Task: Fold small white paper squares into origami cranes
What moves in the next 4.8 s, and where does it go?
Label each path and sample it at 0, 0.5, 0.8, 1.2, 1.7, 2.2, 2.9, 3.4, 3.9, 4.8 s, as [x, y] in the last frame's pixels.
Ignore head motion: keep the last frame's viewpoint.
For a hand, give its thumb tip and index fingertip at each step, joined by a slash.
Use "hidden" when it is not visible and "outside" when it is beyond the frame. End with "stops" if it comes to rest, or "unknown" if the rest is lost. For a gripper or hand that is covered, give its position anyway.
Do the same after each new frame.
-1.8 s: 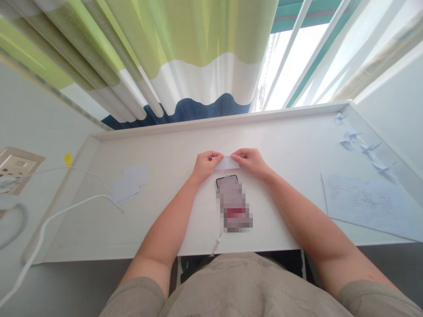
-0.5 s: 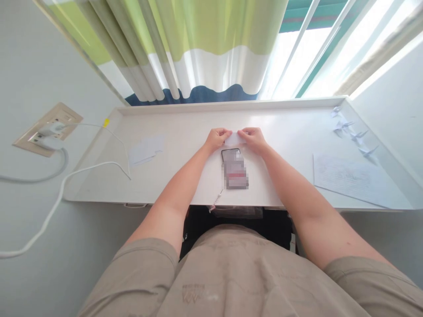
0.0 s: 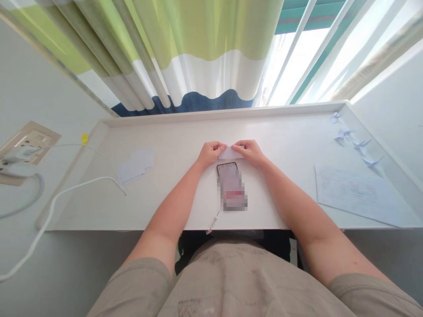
left hand: [229, 145]/[226, 151] [228, 146]/[224, 153] [228, 147]/[225, 150] [225, 145]/[221, 147] [226, 146]/[225, 140] [224, 144]/[223, 147] [228, 150]/[224, 149] [227, 146]/[224, 152] [221, 148]/[224, 149] [226, 146]/[222, 142]
right hand: [231, 146]/[232, 152] [232, 147]/[233, 155] [235, 145]/[235, 154] [226, 160]/[224, 146] [228, 153]/[229, 147] [238, 145]/[237, 147] [235, 145]/[236, 146] [234, 146]/[234, 149] [239, 145]/[237, 148] [232, 152]/[234, 142]

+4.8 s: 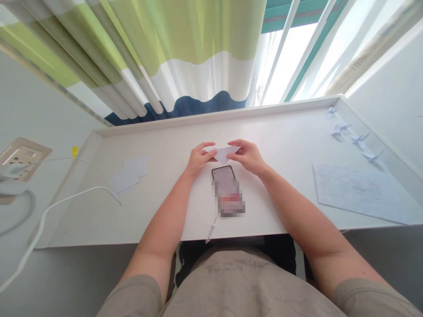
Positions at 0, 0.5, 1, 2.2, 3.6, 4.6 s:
left hand: [219, 151]/[215, 146] [227, 158]/[222, 160] [227, 160]/[222, 162] [226, 159]/[226, 157] [228, 162]/[224, 145] [224, 154]/[222, 154]
right hand: [226, 156]/[227, 146] [226, 149]/[230, 143] [233, 145]/[233, 153] [225, 159]/[227, 157] [227, 155]/[225, 159] [227, 155]/[229, 158]

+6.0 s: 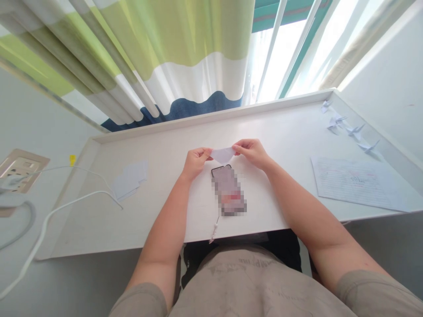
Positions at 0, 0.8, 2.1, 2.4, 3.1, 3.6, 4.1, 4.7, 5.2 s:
small white paper square: [223, 156] [225, 159] [228, 155] [225, 159] [227, 160] [222, 148] stops
left hand: [214, 149]/[215, 152] [220, 154]/[219, 157] [219, 153]/[220, 161] [221, 155]/[221, 156] [225, 153]/[219, 162] [216, 145]/[215, 157] [222, 150]/[216, 145] [231, 159]/[219, 135] [213, 144]/[215, 148]

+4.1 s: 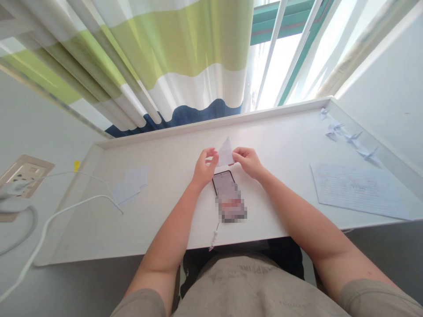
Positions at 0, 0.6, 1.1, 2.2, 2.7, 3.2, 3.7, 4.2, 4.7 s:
left hand: [223, 156]/[216, 151] [231, 165]/[219, 142] [214, 151]/[215, 154] [221, 159]/[218, 160] [214, 161]/[217, 159] [221, 162]/[218, 157] [229, 162]/[226, 159] [229, 166]/[225, 160] [228, 167]/[226, 161]
right hand: [228, 154]/[230, 160] [225, 155]/[231, 161] [231, 148]/[236, 155] [229, 157]/[227, 156] [231, 156]/[230, 156] [227, 159]/[228, 153] [226, 156]/[231, 143] [229, 152]/[228, 153] [225, 159]/[225, 157]

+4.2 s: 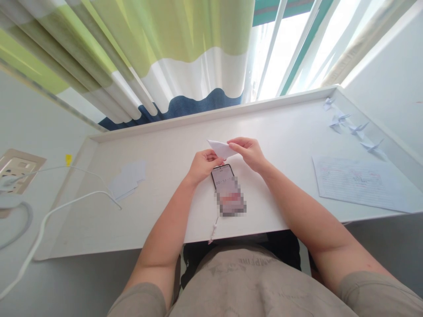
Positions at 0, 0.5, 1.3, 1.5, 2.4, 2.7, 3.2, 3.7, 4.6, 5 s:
small white paper square: [223, 150] [222, 152] [222, 153] [222, 153] [223, 158] [224, 160] [223, 161] [221, 161] [222, 160] [223, 158]
left hand: [228, 160]/[225, 154] [228, 160]/[225, 155] [223, 158]/[219, 143] [223, 156]/[223, 152] [222, 154]/[219, 155] [220, 151]/[216, 154] [220, 152]/[216, 157] [219, 154]/[217, 156] [218, 153]/[216, 156] [215, 149]/[214, 152]
right hand: [228, 145]/[227, 146] [224, 152]/[224, 150] [223, 155]/[223, 153] [223, 155]/[223, 154] [222, 155]/[224, 158] [224, 153]/[225, 155] [223, 154]/[225, 156] [222, 155]/[224, 158] [227, 152]/[230, 158] [230, 150]/[232, 157]

